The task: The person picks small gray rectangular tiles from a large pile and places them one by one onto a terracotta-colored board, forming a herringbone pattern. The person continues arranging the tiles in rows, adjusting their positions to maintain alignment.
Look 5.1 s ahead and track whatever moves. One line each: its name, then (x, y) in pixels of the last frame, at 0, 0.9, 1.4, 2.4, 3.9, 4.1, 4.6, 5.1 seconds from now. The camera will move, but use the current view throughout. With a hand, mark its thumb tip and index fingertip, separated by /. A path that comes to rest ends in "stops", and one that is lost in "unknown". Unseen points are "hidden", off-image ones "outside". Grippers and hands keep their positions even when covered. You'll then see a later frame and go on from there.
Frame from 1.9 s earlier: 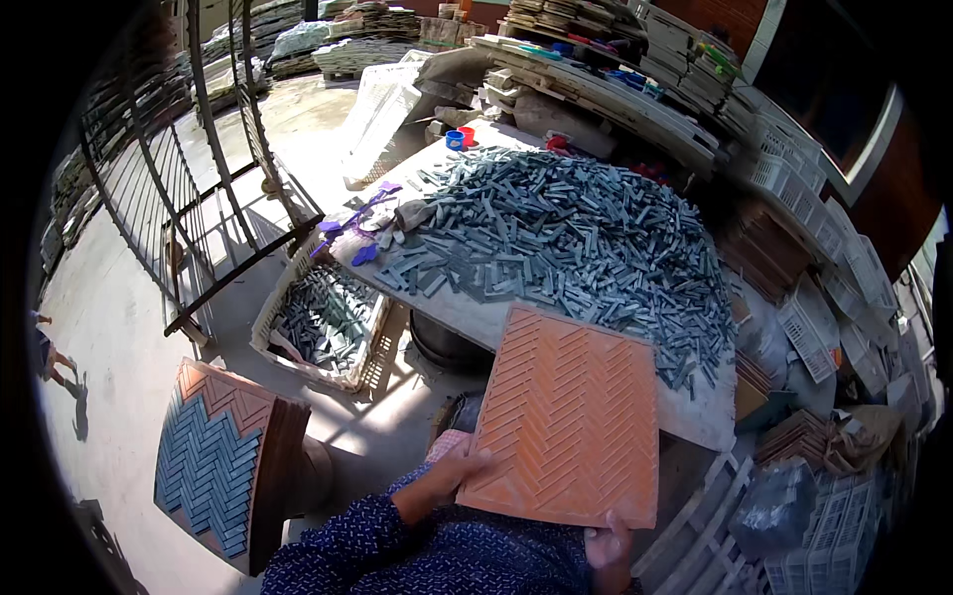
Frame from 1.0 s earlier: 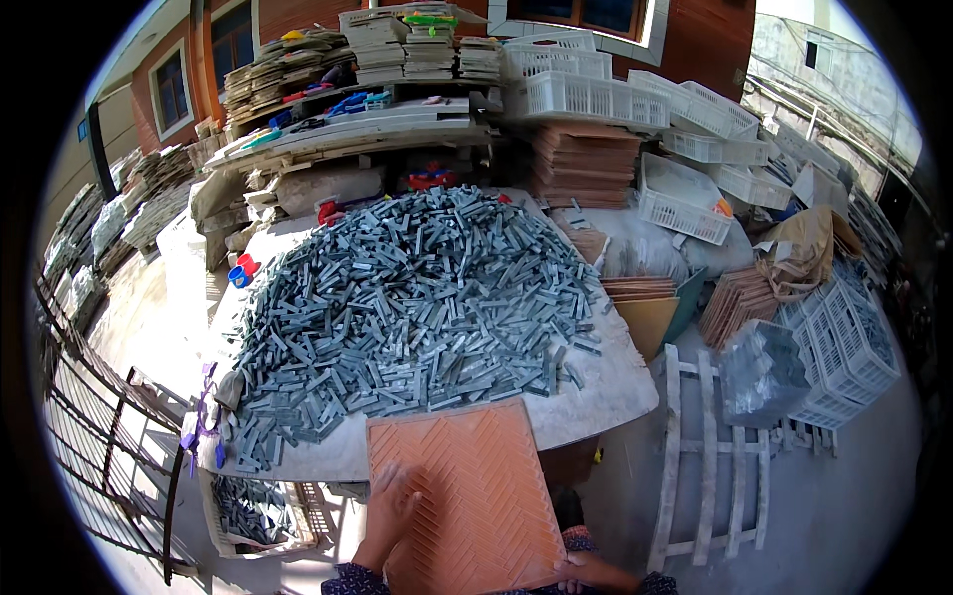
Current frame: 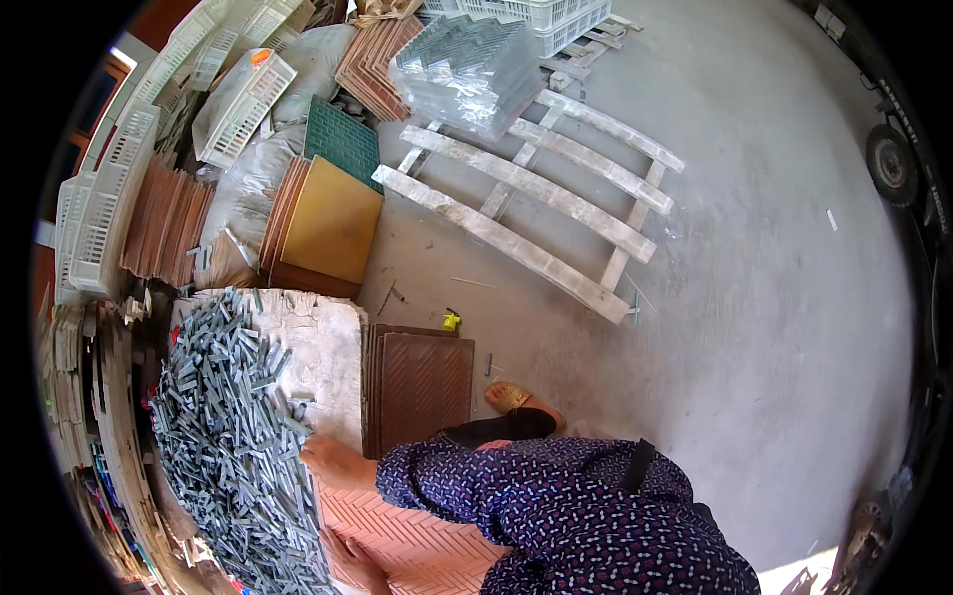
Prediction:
terracotta herringbone board: (417, 547) (404, 527) (389, 526) (389, 530) (396, 532) (395, 536) (397, 535) (403, 538)
bunch of gray tiles: hidden hidden hidden hidden hidden hidden (290, 474) (280, 450)
left hand: (344, 537)/(323, 527) (380, 527)/(350, 518) (386, 523)/(356, 515) (380, 517)/(350, 510) (375, 506)/(346, 499) (373, 512)/(346, 506) (373, 509)/(343, 505) (262, 480)/(250, 486)
right hand: (311, 470)/(311, 463) (254, 369)/(240, 352) (205, 412)/(186, 377) (224, 439)/(206, 416) (237, 454)/(219, 452) (260, 478)/(248, 468) (263, 470)/(252, 458) (254, 447)/(241, 430)

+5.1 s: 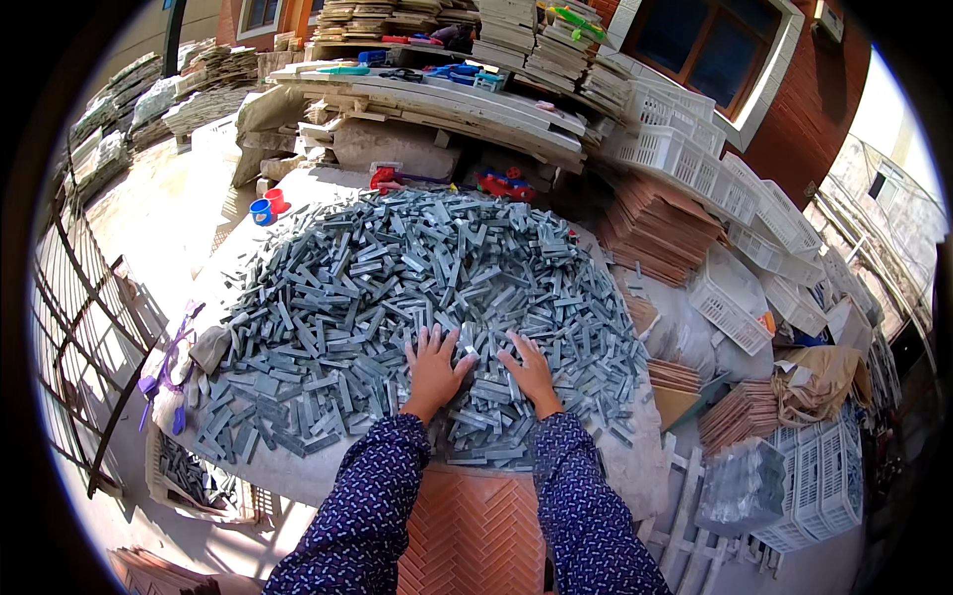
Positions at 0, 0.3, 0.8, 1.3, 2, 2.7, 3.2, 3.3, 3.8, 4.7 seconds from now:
bunch of gray tiles: (479, 372) (482, 389) (485, 418) (474, 437) (464, 531) (449, 550) (458, 542) (457, 543) (462, 542) (449, 541)
left hand: (465, 357)/(452, 331) (467, 367)/(464, 353) (463, 391)/(467, 372) (469, 401)/(472, 397) (438, 557)/(444, 537) outside/(442, 561) (443, 534)/(445, 501) (439, 573)/(448, 540) (438, 570)/(441, 534) outside
right hand: (498, 352)/(508, 331) (498, 376)/(502, 353) (503, 394)/(505, 377) (478, 405)/(482, 385) (476, 545)/(479, 493) (439, 588)/(439, 558) (440, 532)/(456, 495) (436, 577)/(448, 536) (458, 585)/(460, 562) outside

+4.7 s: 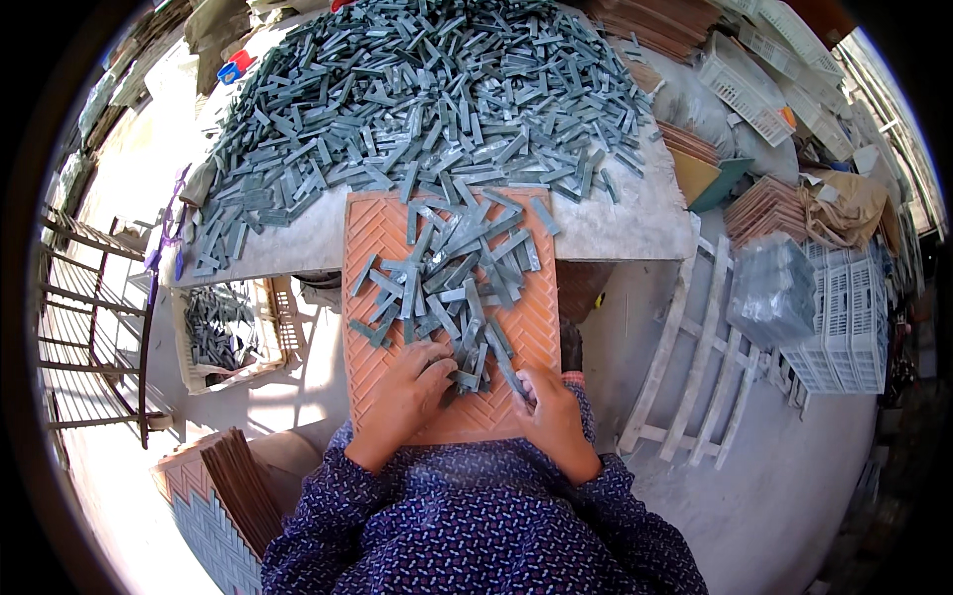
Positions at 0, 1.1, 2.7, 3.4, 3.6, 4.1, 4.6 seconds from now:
gray rectangular tile: hidden (372, 400) (507, 408) (509, 386) (511, 380) (505, 389) (505, 389)
gray rectangular tile: (511, 376) (549, 411) (530, 390) (530, 391) (526, 385) (531, 389) (537, 393)
gray rectangular tile: hidden (496, 338) (496, 338) (496, 338) (496, 338) (503, 332) (539, 382)
left hand: (444, 379)/(454, 359) (364, 417)/(361, 398) (490, 426)/(490, 412) (489, 415)/(493, 390) (499, 409)/(501, 385) (453, 385)/(460, 363) (508, 362)/(483, 362)
right hand: (517, 394)/(522, 371) (558, 424)/(563, 409) (538, 409)/(544, 398) (544, 407)/(548, 397) (540, 393)/(543, 384) (514, 355)/(514, 331) (554, 401)/(555, 385)

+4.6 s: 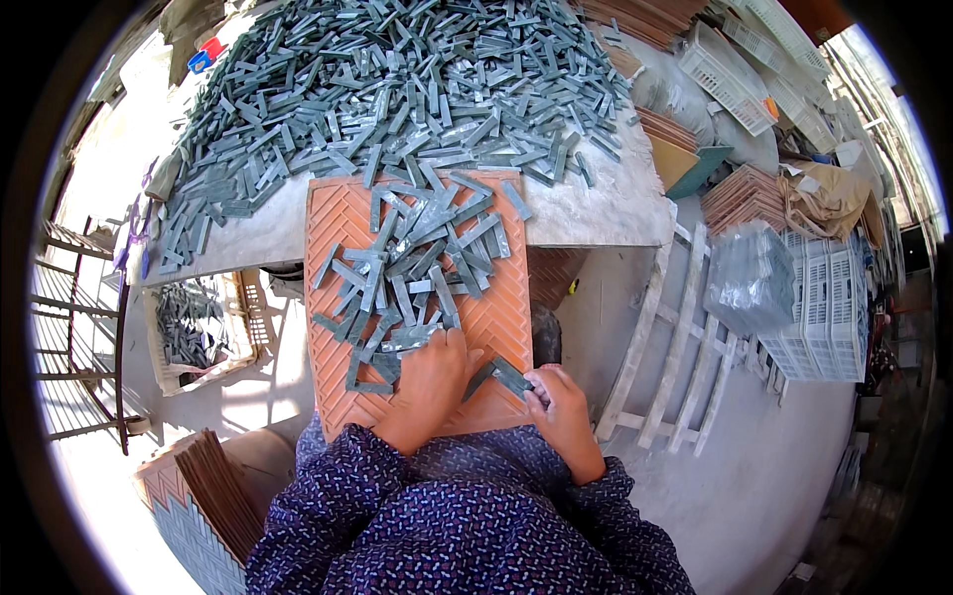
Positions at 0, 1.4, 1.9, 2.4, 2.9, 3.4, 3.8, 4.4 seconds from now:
gray rectangular tile: (445, 302) (480, 365) stops
gray rectangular tile: hidden hidden (476, 325) (512, 359) (506, 356) (508, 358) stops
left hand: (480, 353)/(453, 354) (463, 387)/(469, 368) (442, 374)/(448, 352) (458, 340)/(467, 318) (444, 298)/(455, 283) (450, 379)/(444, 365) (458, 372)/(451, 361) (464, 361)/(463, 355)
right hand: (529, 393)/(530, 376) (501, 336)/(499, 323) (492, 341)/(494, 321) (523, 370)/(526, 354) (508, 360)/(517, 352) (501, 353)/(512, 344) (505, 351)/(510, 340) (502, 326)/(509, 317)

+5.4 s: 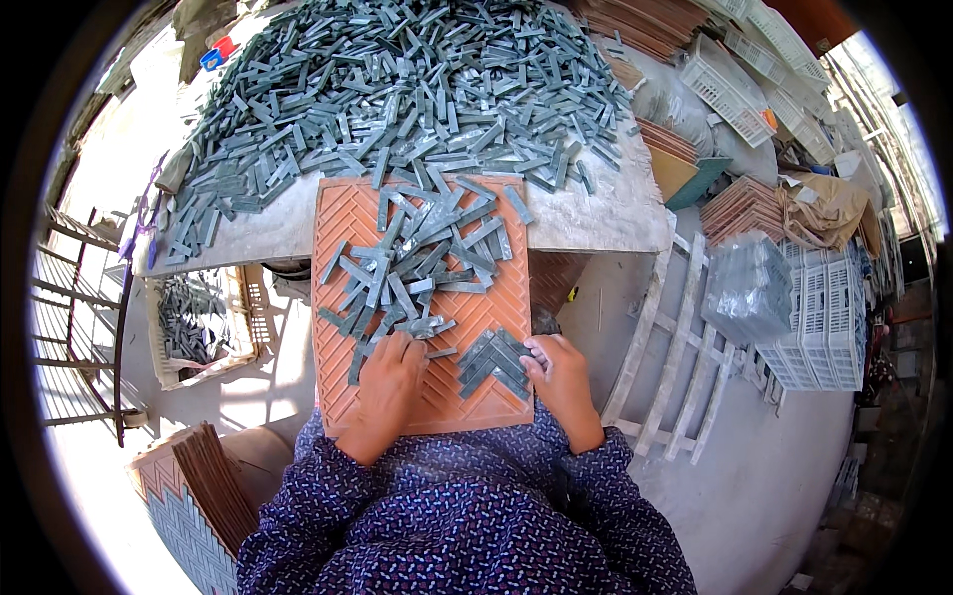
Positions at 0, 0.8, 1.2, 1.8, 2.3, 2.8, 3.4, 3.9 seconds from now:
left hand: (421, 364)/(421, 346) (454, 356)/(453, 340) (449, 359)/(451, 338) (457, 354)/(461, 334) (468, 352)/(471, 332) (463, 346)/(469, 328) (454, 355)/(460, 341) (458, 356)/(463, 342)
right hand: (524, 359)/(528, 343) (500, 348)/(510, 343) (522, 355)/(528, 354) (530, 315)/(532, 314) (509, 341)/(512, 330) (503, 335)/(508, 327) (493, 300)/(499, 287) (501, 287)/(505, 268)

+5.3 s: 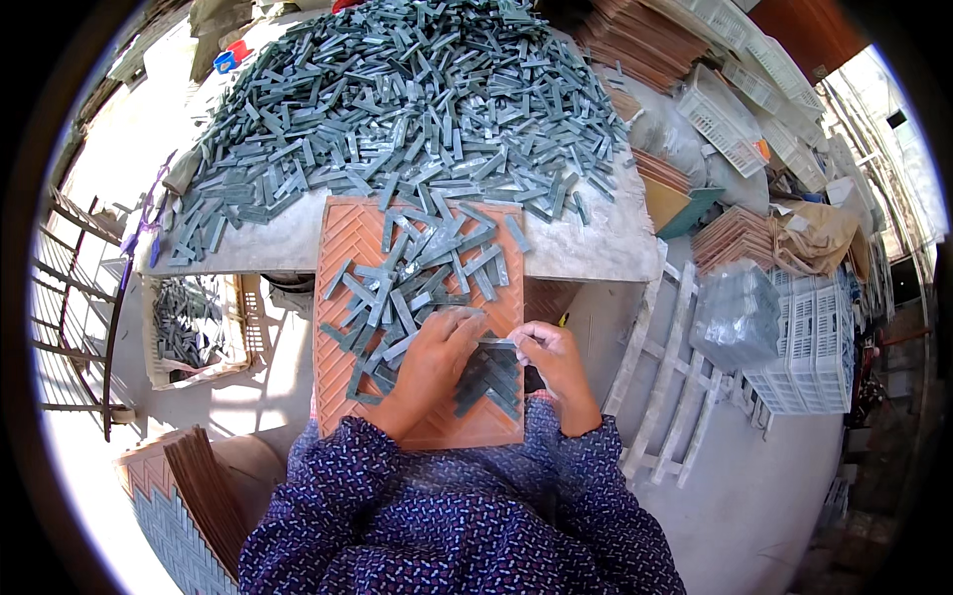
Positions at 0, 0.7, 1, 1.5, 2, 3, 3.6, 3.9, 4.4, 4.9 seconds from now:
gray rectangular tile: hidden hidden hidden hidden hidden hidden (471, 325) (458, 352) stops
gray rectangular tile: hidden hidden hidden hidden hidden (499, 302) (499, 302) (497, 303) (512, 318) (500, 317)
left hand: (476, 341)/(483, 322) (459, 372)/(460, 356) (450, 363)/(447, 349) (456, 361)/(456, 350) (438, 349)/(443, 335) (462, 326)/(460, 313) (459, 343)/(453, 330) (448, 363)/(449, 351) stops
right hand: (514, 337)/(507, 338) (492, 334)/(486, 335) (496, 334)/(494, 327) (516, 338)/(515, 333) (500, 307)/(508, 293) (522, 356)/(524, 343) (512, 333)/(515, 320) (506, 306)/(505, 290) (524, 329)/(522, 318) (517, 323)/(516, 315)

